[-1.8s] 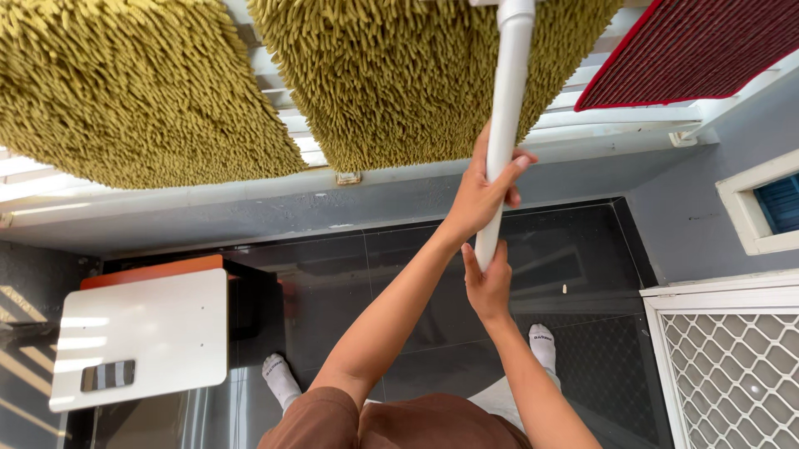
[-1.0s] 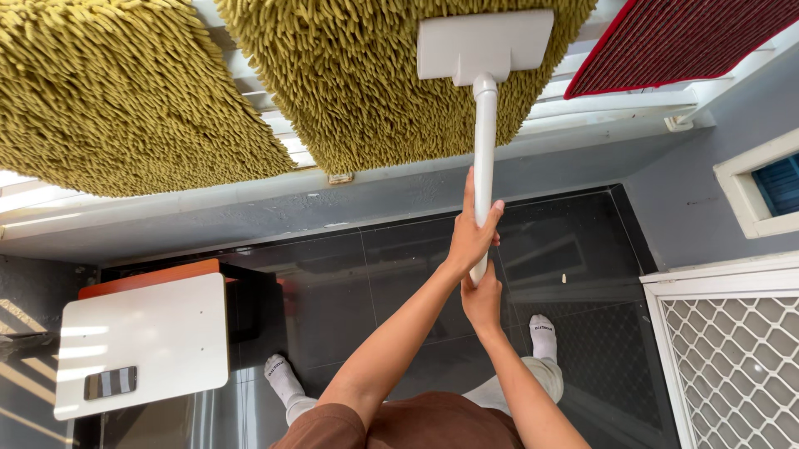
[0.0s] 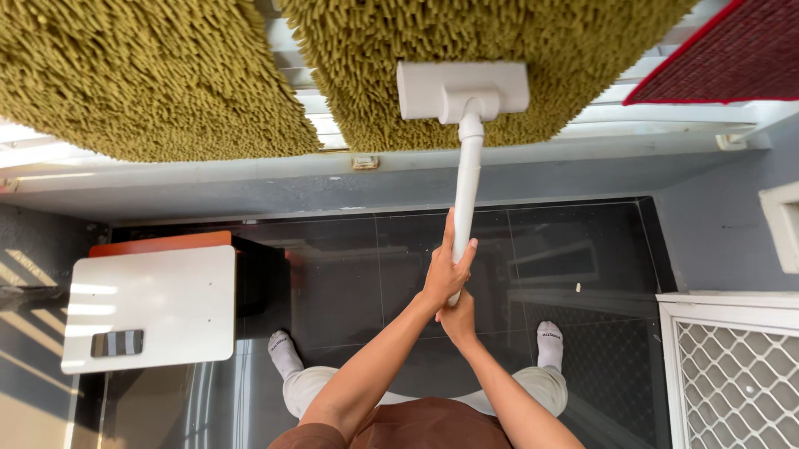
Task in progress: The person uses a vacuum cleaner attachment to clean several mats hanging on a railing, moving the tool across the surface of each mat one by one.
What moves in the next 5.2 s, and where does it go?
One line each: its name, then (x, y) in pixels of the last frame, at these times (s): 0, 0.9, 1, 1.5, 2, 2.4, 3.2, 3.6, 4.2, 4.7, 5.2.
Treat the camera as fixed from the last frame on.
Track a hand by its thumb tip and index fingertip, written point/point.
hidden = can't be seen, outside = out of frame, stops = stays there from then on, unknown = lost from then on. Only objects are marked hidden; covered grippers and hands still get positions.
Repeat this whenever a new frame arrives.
white vacuum attachment with tube: (469, 162) (401, 131) (401, 140) (410, 173) (417, 186) (418, 201) (514, 105) (496, 137) (490, 166) (483, 188) (489, 201)
left hand: (475, 245)/(450, 207) (411, 207)/(385, 175) (411, 211)/(385, 181) (416, 230)/(396, 205) (429, 241)/(409, 216) (447, 265)/(420, 239) (509, 201)/(485, 156) (493, 214)/(475, 172) (486, 232)/(471, 195) (484, 246)/(469, 211) (491, 260)/(474, 223)
right hand: (437, 294)/(439, 293) (387, 252)/(395, 245) (387, 255)/(394, 249) (394, 273)/(402, 270) (408, 281)/(412, 279) (430, 313)/(438, 296) (451, 258)/(452, 259) (445, 269)/(447, 276) (446, 281)/(446, 288) (449, 291)/(449, 298) (458, 307)/(458, 315)

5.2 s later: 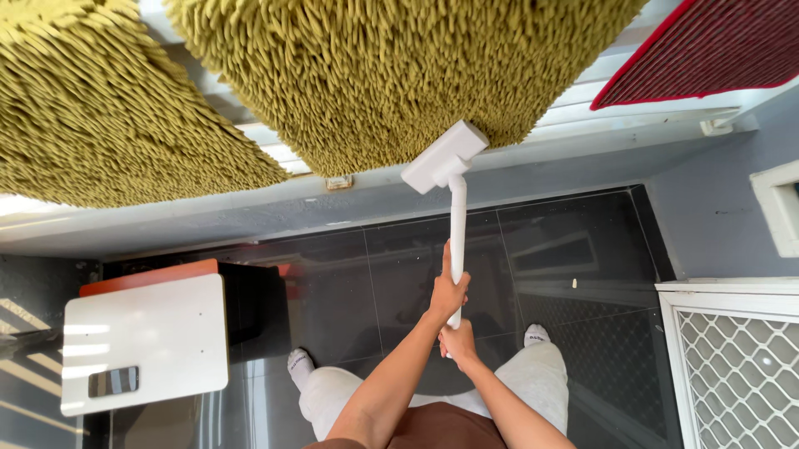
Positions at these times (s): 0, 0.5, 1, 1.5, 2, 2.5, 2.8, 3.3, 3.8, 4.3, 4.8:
white vacuum attachment with tube: (458, 216) (431, 209) (563, 111) (541, 141) (529, 167) (514, 179) (513, 181) (506, 202) (504, 213) (486, 219) (352, 219)
left hand: (466, 276)/(445, 240) (475, 287)/(434, 256) (537, 215)/(524, 153) (526, 234)/(513, 181) (520, 241)/(505, 195) (513, 245)/(497, 203) (510, 249)/(495, 207) (508, 262)/(491, 221) (502, 268)/(485, 228) (508, 275)/(487, 242) (422, 270)/(352, 231)
right hand: (441, 324)/(442, 333) (463, 335)/(466, 332) (468, 260)/(473, 251) (473, 278)/(471, 288) (472, 283)/(472, 292) (470, 289)/(472, 300) (469, 293)/(471, 303) (470, 301)/(472, 315) (467, 311)/(468, 321) (488, 340)/(491, 346) (440, 365)/(452, 368)

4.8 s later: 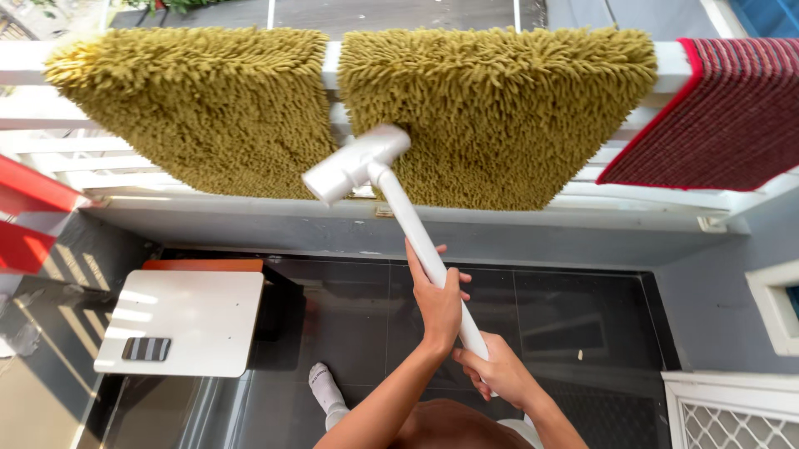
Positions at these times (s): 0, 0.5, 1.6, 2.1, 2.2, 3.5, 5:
white vacuum attachment with tube: (409, 224) (457, 118) (442, 119) (562, 119) (586, 119) (515, 113) (457, 127)
left hand: (454, 271)/(408, 233) (481, 198)/(444, 127) (470, 170)/(428, 131) (580, 177)/(542, 129) (598, 174)/(562, 126) (530, 166)/(496, 129) (485, 172)/(443, 137)
right hand: (453, 349)/(461, 357) (479, 276)/(461, 279) (468, 270)/(458, 281) (541, 278)/(530, 291) (568, 278)/(538, 281) (489, 288)/(506, 303) (482, 293)/(469, 291)

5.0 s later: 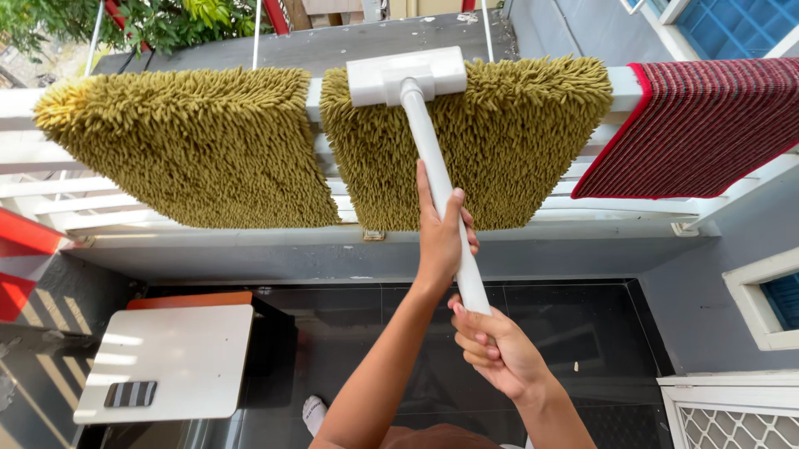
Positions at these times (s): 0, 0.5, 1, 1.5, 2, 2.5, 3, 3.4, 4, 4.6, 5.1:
white vacuum attachment with tube: (429, 152) (498, 154) (560, 127) (472, 143) (498, 144) (535, 146) (425, 170) (482, 164) (479, 183) (532, 159) (584, 163)
left hand: (458, 192)/(417, 161) (534, 220)/(481, 169) (586, 184)/(539, 134) (507, 200)/(460, 165) (538, 196)/(486, 161) (554, 201)/(515, 159) (464, 226)/(417, 191) (512, 220)/(469, 178) (509, 229)/(466, 191) (556, 215)/(516, 172) (604, 224)/(563, 177)
right hand: (463, 307)/(451, 306) (509, 326)/(493, 313) (557, 272)/(541, 276) (507, 277)/(495, 313) (556, 280)/(526, 308) (533, 274)/(510, 301) (478, 297)/(462, 337) (526, 298)/(497, 329) (522, 322)/(486, 332) (556, 301)/(515, 305) (578, 308)/(542, 311)

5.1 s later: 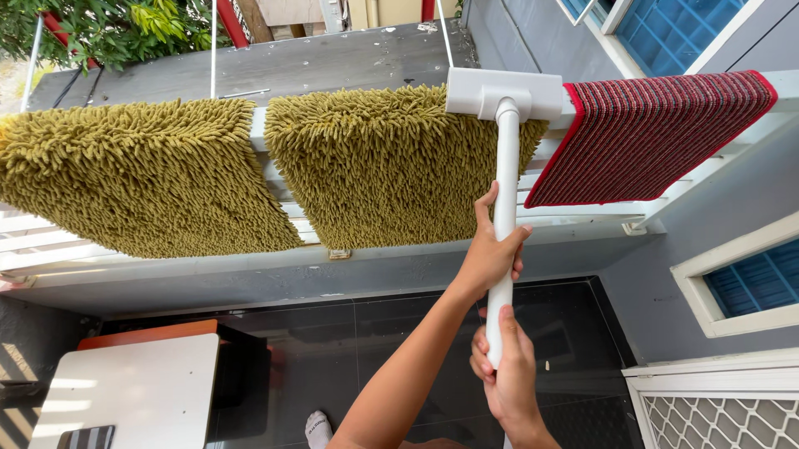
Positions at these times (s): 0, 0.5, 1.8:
white vacuum attachment with tube: (507, 172) (449, 160) (493, 156)
left hand: (528, 228)/(492, 185) (477, 217)/(439, 181) (511, 223)/(481, 181)
right hand: (510, 310)/(480, 315) (467, 296)/(450, 316) (496, 291)/(474, 304)

